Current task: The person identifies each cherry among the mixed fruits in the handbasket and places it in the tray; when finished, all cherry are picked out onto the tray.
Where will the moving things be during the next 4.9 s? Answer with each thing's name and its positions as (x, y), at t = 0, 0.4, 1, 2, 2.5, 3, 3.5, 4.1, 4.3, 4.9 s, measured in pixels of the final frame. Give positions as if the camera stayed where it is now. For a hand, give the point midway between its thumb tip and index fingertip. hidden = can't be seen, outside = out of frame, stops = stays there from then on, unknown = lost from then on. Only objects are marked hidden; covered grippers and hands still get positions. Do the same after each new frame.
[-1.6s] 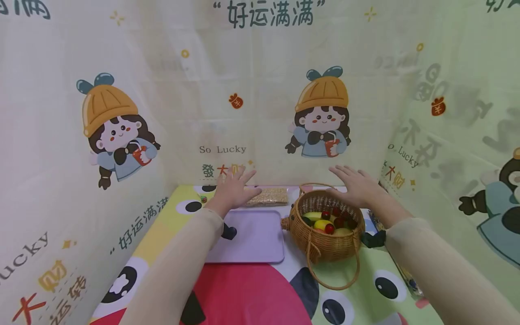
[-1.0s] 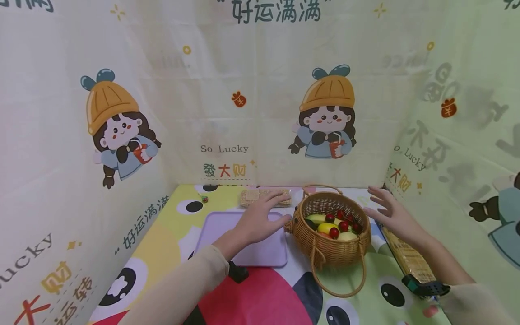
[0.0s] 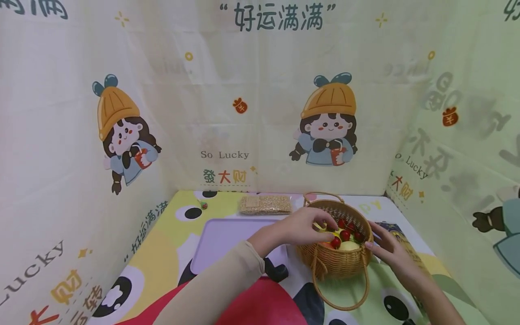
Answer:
red cherry: (336, 243) (336, 243) (336, 243) (342, 242) (335, 228) (327, 213) (275, 200) (266, 221) (269, 228) (267, 229)
left hand: (338, 237) (340, 242) (347, 243) (344, 246) (344, 234) (331, 216) (275, 202) (267, 223) (269, 229) (268, 233)

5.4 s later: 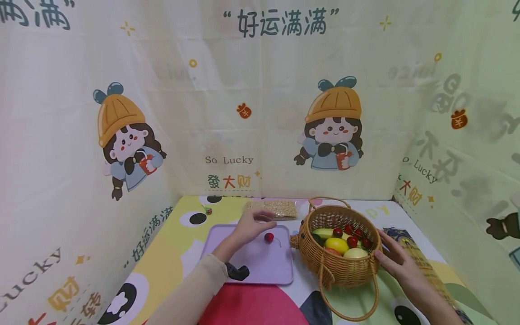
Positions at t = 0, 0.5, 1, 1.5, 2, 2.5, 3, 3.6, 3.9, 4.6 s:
red cherry: (337, 232) (337, 232) (337, 232) hidden hidden hidden hidden (300, 218) (266, 219) (247, 236)
left hand: (277, 222) (326, 222) (351, 226) (351, 238) (347, 239) (353, 229) (361, 232) (305, 224) (268, 224) (249, 239)

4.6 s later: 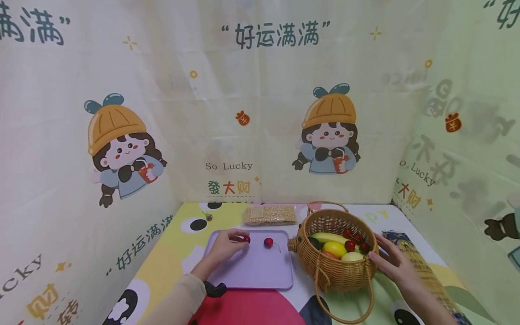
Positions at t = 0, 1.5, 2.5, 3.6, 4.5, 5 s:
red cherry: (349, 246) (349, 246) (349, 246) (351, 234) (316, 225) (259, 226)
left hand: (247, 243) (326, 230) (354, 241) (352, 236) (321, 228) (262, 228)

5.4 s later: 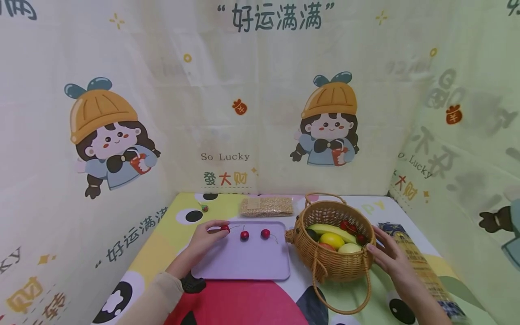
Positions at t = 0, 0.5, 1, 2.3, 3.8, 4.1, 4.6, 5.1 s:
red cherry: (352, 228) (352, 228) (352, 228) (352, 228) (352, 228) (352, 228) (344, 227) (337, 218)
left hand: (227, 229) (222, 233) (223, 231) (338, 225) (347, 232) (342, 232) (344, 231) (346, 225)

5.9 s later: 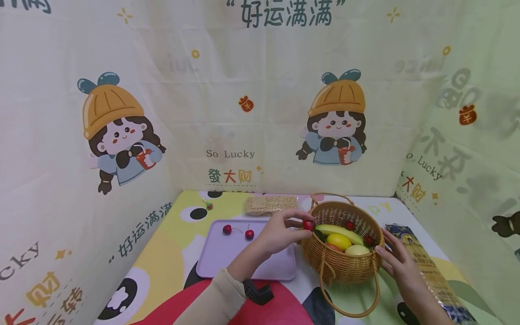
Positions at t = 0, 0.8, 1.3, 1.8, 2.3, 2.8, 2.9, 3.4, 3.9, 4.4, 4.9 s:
red cherry: (309, 225) (272, 256) (271, 260) stops
left hand: (314, 228) (275, 261) (276, 265) (274, 254) (325, 230) (354, 219) (358, 223) (361, 228) (363, 232) (356, 236) (346, 236)

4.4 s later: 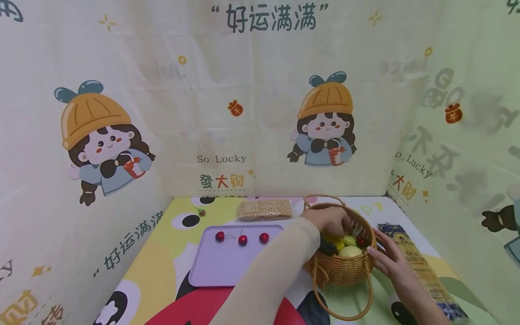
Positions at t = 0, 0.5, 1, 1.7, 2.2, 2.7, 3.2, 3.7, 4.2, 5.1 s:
red cherry: hidden hidden hidden (338, 219) (304, 229) (247, 249) (242, 260) (244, 265) (244, 263) hidden
left hand: (349, 236) (339, 237) (341, 236) (346, 224) (311, 232) (252, 251) (246, 265) (249, 270) (251, 264) (339, 233)

